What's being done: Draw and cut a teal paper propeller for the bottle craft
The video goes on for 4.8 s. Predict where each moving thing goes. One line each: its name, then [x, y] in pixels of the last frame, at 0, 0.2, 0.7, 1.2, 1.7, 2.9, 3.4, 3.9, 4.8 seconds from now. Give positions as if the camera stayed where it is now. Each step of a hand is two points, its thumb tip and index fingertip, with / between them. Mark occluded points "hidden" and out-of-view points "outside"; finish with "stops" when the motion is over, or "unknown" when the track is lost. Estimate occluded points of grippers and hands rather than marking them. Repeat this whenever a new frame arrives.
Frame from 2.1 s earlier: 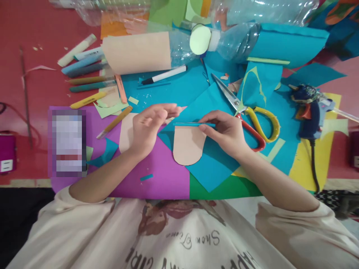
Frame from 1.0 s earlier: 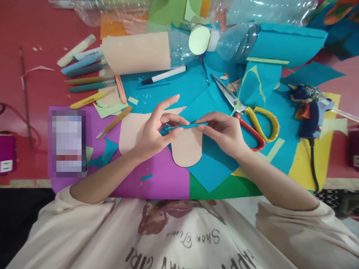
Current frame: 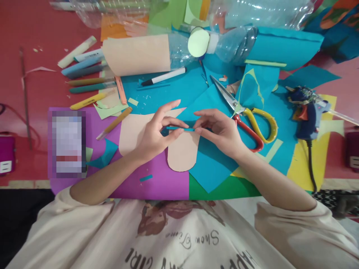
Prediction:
peach rounded paper cutout with dark outline and teal trim: [183, 151] [184, 152] [196, 141] [190, 136] [197, 144] stops
peach rounded paper cutout: [132, 134] [132, 134] [132, 134] [137, 139] [181, 149] [189, 137] [188, 137] [188, 138] [183, 135]
blue hot glue gun: [307, 110] [307, 110] [307, 110] [307, 110] [307, 110] [307, 110] [307, 110] [353, 123] [230, 124]
left hand: [184, 131]/[180, 103] [186, 131]/[181, 108] [144, 103]/[141, 112] [142, 119]/[136, 120] [191, 129]/[182, 131] [190, 123]/[189, 129] [187, 122]/[182, 135] [188, 123]/[186, 134] [186, 122]/[169, 134]
right hand: [195, 131]/[191, 116] [195, 129]/[193, 119] [206, 115]/[206, 118] [203, 117]/[196, 119] [191, 128]/[194, 131] [272, 105]/[271, 120] [297, 128]/[314, 127] [320, 118]/[326, 128] [209, 132]/[211, 138]

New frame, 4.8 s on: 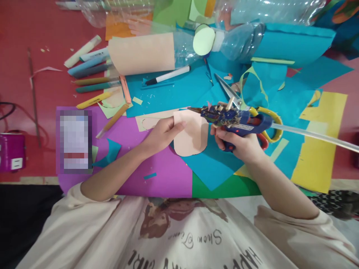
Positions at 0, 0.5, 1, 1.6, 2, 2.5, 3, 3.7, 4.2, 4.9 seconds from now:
peach rounded paper cutout: [188, 134] [188, 137] [189, 137] [188, 136] [188, 135] [187, 135] [187, 133] [186, 131] [185, 128] [182, 125]
blue hot glue gun: [236, 123] [224, 128] [225, 128] [226, 128] [227, 126] [229, 126] [231, 124] [234, 122] [238, 120] [243, 117]
left hand: [191, 121]/[173, 133] [190, 119]/[171, 134] [191, 120]/[172, 135] [191, 120]/[172, 134] [188, 119]/[172, 133] [186, 118]/[172, 132] [185, 118]/[173, 132] [182, 117]/[176, 129] [181, 115]/[181, 125] [174, 111]/[174, 122]
right hand: [213, 131]/[215, 137] [205, 136]/[216, 147] [205, 137]/[216, 144] [208, 136]/[218, 146] [210, 136]/[218, 144] [210, 135]/[219, 144] [210, 133]/[222, 143] [214, 131]/[224, 142] [215, 129]/[225, 141] [219, 127]/[228, 139]

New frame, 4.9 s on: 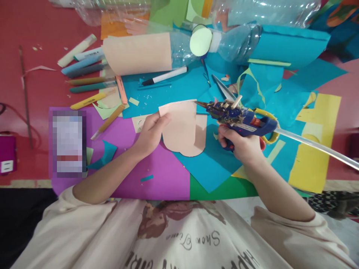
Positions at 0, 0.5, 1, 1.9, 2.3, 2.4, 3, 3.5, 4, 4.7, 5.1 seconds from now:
peach rounded paper cutout: [179, 126] [180, 128] [183, 131] [191, 133] [195, 130] [195, 130] [191, 142] [196, 139] [190, 144] stops
thin teal paper strip: [155, 87] [155, 87] [155, 87] hidden hidden hidden [164, 98] [179, 98] [188, 117] [190, 119] [189, 120]
blue hot glue gun: [240, 120] [242, 115] [320, 109] [307, 113] stops
left hand: [171, 113]/[171, 123] [169, 115]/[171, 124] [178, 117]/[173, 130] [158, 94]/[159, 96] [153, 100]/[151, 98] [154, 101]/[149, 100] [165, 101]/[165, 100] [166, 102]/[167, 105] [177, 119]/[179, 120] [177, 120]/[180, 119] [180, 125]/[181, 109]
right hand: [216, 128]/[226, 141] [221, 125]/[224, 129] [326, 97]/[326, 119] [192, 126]/[190, 122] [197, 123]/[194, 119] [197, 122]/[194, 119] [192, 131]/[191, 133] [196, 128]/[197, 130] [192, 132]/[195, 140] [192, 133]/[193, 140] [191, 133]/[191, 138]

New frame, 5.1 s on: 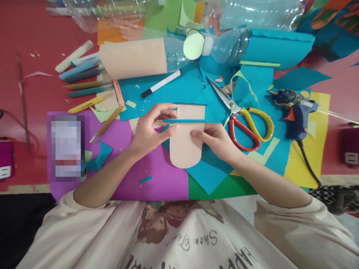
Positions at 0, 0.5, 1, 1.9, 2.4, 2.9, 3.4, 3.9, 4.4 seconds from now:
thin teal paper strip: [186, 121] [188, 126] [186, 131] [187, 125] stops
left hand: [177, 126]/[177, 110] [180, 131]/[182, 116] [183, 134]/[183, 132] [175, 125]/[176, 122] [176, 126]/[176, 128] [175, 125]/[175, 129] [175, 125]/[175, 129] [176, 126]/[178, 124] [180, 132]/[184, 119]
right hand: [188, 133]/[188, 139] [191, 132]/[194, 127] [189, 132]/[191, 132] [194, 125]/[194, 126] [197, 125]/[194, 128] [197, 125]/[194, 128] [197, 124]/[193, 128] [197, 126]/[194, 127] [199, 127]/[194, 128]

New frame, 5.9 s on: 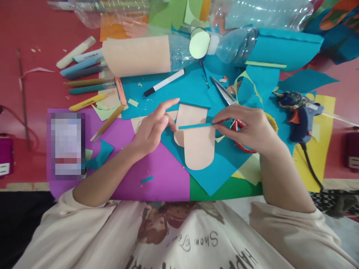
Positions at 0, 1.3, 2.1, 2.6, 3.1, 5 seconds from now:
peach rounded paper cutout with dark outline and teal trim: [190, 119] [190, 119] [206, 132] [200, 133] [195, 110] [175, 101]
peach rounded paper cutout: [199, 148] [190, 154] [164, 131] [164, 128] [161, 131] [144, 105]
thin teal paper strip: [197, 126] [190, 133] [164, 109] [164, 107] [160, 108] [149, 82]
left hand: [166, 116]/[178, 101] [186, 135]/[183, 133] [157, 110]/[159, 110] [154, 107]/[157, 100] [141, 91]/[143, 94] [162, 134]/[157, 134]
right hand: [214, 125]/[212, 128] [203, 134]/[199, 131] [215, 117]/[213, 119] [212, 114]/[205, 114] [215, 93]/[209, 88] unknown

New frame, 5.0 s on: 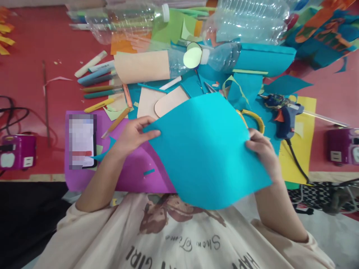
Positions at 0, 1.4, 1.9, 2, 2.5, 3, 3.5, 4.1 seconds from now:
teal paper sheet: [209, 150] [199, 153] [192, 151] [192, 152] [191, 155] stops
left hand: [163, 131]/[159, 131] [176, 152]/[177, 151] [189, 170]/[197, 150] [188, 169]/[196, 149] [188, 159]/[193, 140] [187, 156]/[189, 137] stops

